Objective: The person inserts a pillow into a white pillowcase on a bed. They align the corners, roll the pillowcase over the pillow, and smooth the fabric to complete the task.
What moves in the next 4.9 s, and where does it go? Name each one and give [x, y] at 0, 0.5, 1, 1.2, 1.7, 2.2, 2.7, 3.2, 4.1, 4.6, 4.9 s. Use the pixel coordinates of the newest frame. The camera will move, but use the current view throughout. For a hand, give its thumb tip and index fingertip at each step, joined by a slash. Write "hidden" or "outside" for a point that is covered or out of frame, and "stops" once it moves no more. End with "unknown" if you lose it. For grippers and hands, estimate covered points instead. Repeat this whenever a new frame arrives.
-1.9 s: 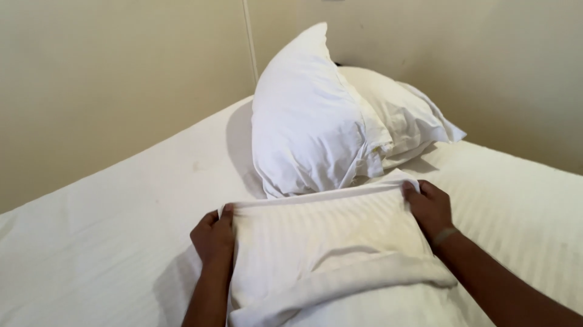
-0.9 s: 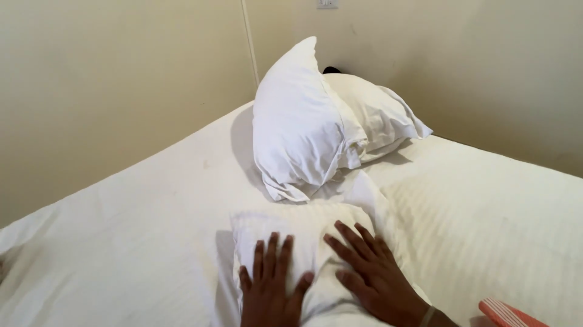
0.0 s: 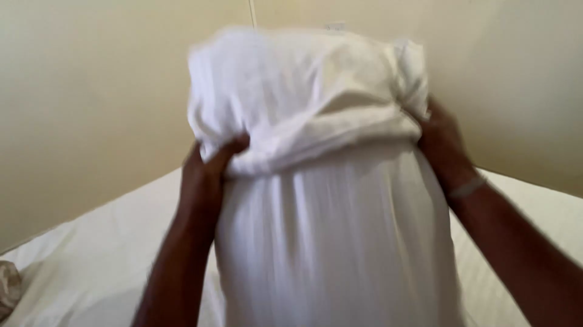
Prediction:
white striped pillowcase: [308, 100] [291, 117] [293, 127] [295, 124] [288, 124] [303, 100] [311, 157] [330, 265] [332, 281] [330, 276] [328, 273]
long white pillow: [332, 232] [313, 232] [312, 246] [313, 246] [314, 254] [317, 213] [349, 254] [352, 322] outside [371, 324] [371, 316]
left hand: [243, 140]/[229, 128] [221, 168]/[229, 162] [200, 166]/[214, 170] [211, 179]/[217, 184] [210, 226]/[216, 192] [273, 193]/[214, 154] [261, 212]/[236, 234] [249, 282]/[246, 319] [252, 258]/[239, 256] [249, 246]/[238, 234] [246, 245]/[242, 230]
right hand: [397, 114]/[395, 106] [396, 119]/[388, 103] [407, 128]/[396, 127] [395, 138]/[388, 129] [386, 186]/[386, 138] [377, 167]/[383, 120] [398, 180]/[395, 175] [436, 286]/[422, 266] [385, 238]/[388, 230] [384, 225]/[377, 221] [377, 222]/[370, 216]

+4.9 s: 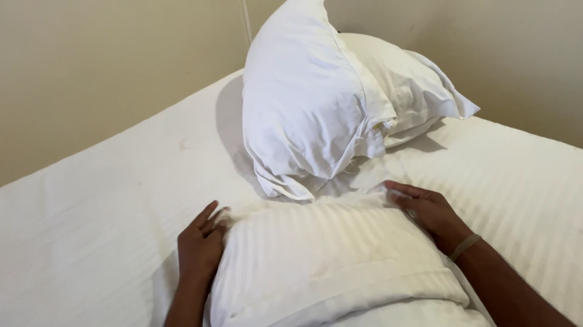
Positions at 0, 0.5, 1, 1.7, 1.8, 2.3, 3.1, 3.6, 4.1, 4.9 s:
white striped pillowcase: [328, 259] [334, 267] [330, 248] [323, 235] [328, 235] [328, 212] [325, 228] [326, 233] [326, 214] [316, 217]
long white pillow: [383, 314] [383, 318] outside outside outside [353, 315] outside outside outside outside
left hand: [224, 224]/[218, 204] [252, 208]/[256, 195] outside/[304, 277] [243, 298]/[244, 265] [242, 300]/[244, 271] [267, 307]/[247, 277] [292, 294]/[275, 250] [263, 295]/[268, 259] [257, 304]/[246, 261] [286, 280]/[286, 249]
right hand: [394, 197]/[384, 188] [401, 204]/[381, 193] [396, 316]/[388, 273] [419, 262]/[416, 246] [433, 267]/[424, 252] [410, 265]/[420, 220] [439, 255]/[421, 233] [401, 270]/[402, 251] [435, 283]/[418, 234] [383, 265]/[379, 225]

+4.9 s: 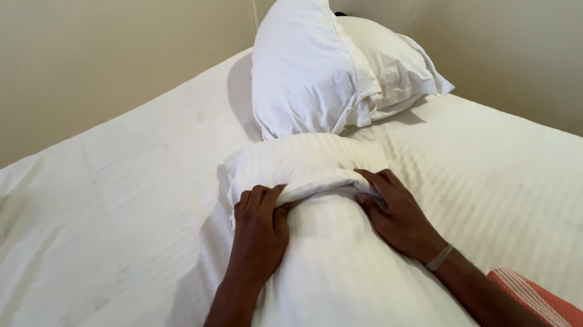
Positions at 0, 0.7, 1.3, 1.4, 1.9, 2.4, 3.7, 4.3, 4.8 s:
white striped pillowcase: [308, 166] [311, 175] [309, 176] [309, 174] [311, 179] [310, 173] [317, 167] [314, 169] [312, 169]
left hand: [284, 209]/[284, 187] [287, 224]/[275, 211] [265, 251]/[260, 219] [268, 249]/[261, 217] [239, 254]/[251, 222] [247, 247]/[251, 220] [276, 214]/[277, 202] [301, 220]/[294, 203] [268, 220]/[245, 207]
right hand: [358, 201]/[357, 172] [365, 210]/[362, 195] [366, 228]/[364, 204] [363, 227]/[363, 207] [382, 216]/[387, 209] [381, 228]/[377, 206] [362, 217]/[366, 205] [351, 222]/[351, 196] [394, 217]/[385, 206]

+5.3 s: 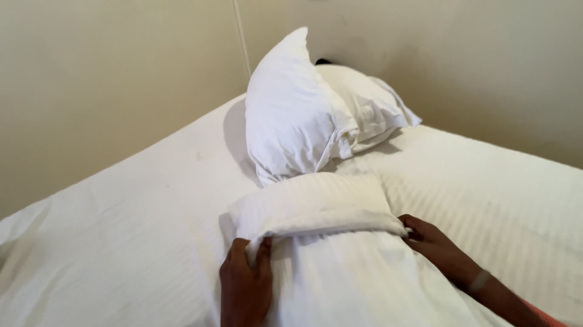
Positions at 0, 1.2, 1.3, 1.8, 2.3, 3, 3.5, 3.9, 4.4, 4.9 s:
white striped pillowcase: [312, 207] [303, 216] [303, 215] [304, 211] [305, 205] [304, 203] [300, 204] [300, 206] [304, 208] [303, 213]
long white pillow: [351, 282] [353, 305] [349, 303] [337, 292] [330, 287] [345, 302] [339, 303] [334, 303] [339, 299] [338, 313]
left hand: [271, 243]/[260, 249] [303, 275]/[303, 260] [297, 269]/[298, 248] [242, 297]/[250, 248] [241, 268]/[240, 247] [299, 258]/[288, 232] [286, 258]/[279, 245] [293, 247]/[294, 239] [287, 258]/[285, 242] [271, 293]/[260, 253]
right hand: [398, 242]/[391, 229] [363, 260]/[358, 249] [357, 252]/[361, 242] [390, 267]/[370, 227] [378, 241]/[380, 233] [345, 245]/[347, 219] [355, 242]/[357, 226] [364, 235]/[356, 220] [363, 249]/[356, 226] [362, 269]/[354, 246]

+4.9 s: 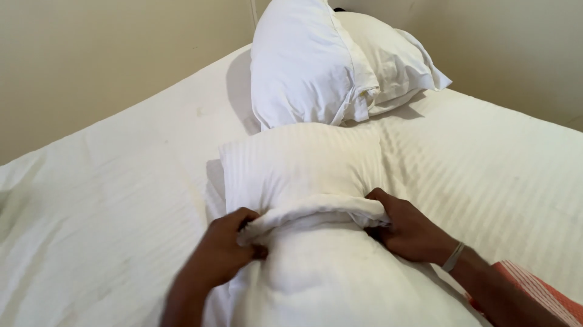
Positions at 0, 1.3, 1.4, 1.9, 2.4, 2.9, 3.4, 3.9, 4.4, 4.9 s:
white striped pillowcase: [305, 174] [304, 150] [304, 156] [306, 151] [302, 145] [302, 157] [303, 153] [303, 156] [306, 145] [302, 143]
long white pillow: [335, 277] [328, 254] [326, 254] [328, 249] [322, 253] [327, 267] [325, 261] [326, 261] [322, 251] [318, 245]
left hand: [267, 254]/[258, 213] [241, 227]/[242, 201] [247, 223]/[243, 202] [236, 218]/[235, 209] [268, 201]/[258, 176] [268, 217]/[263, 208] [239, 242]/[240, 203] [252, 239]/[248, 212] [242, 215]/[243, 197] [289, 206]/[276, 181]
right hand: [364, 236]/[357, 212] [370, 215]/[369, 185] [369, 213]/[370, 192] [375, 198]/[381, 187] [359, 192]/[368, 166] [375, 205]/[359, 188] [387, 219]/[374, 181] [366, 215]/[366, 195] [368, 192]/[375, 185] [342, 203]/[344, 178]

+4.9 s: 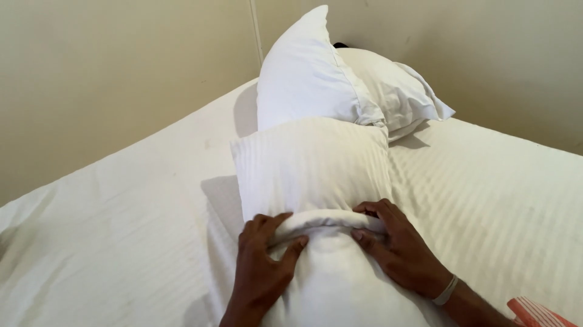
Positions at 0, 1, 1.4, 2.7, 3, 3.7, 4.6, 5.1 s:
white striped pillowcase: [313, 177] [311, 179] [307, 170] [307, 187] [308, 179] [307, 180] [308, 171] [305, 175]
long white pillow: [332, 282] [332, 289] [334, 282] [347, 290] [336, 279] [333, 287] [328, 276] [337, 278]
left hand: [302, 240]/[288, 215] [257, 265]/[253, 227] [242, 244]/[243, 237] [286, 264]/[290, 246] [269, 242]/[255, 230] [242, 267]/[246, 231] [239, 243]/[240, 237] [283, 236]/[268, 233]
right hand: [355, 236]/[355, 211] [391, 250]/[382, 213] [388, 224]/[398, 218] [377, 240]/[371, 227] [383, 228]/[378, 213] [394, 231]/[382, 213] [401, 225]/[393, 208] [369, 229]/[370, 211]

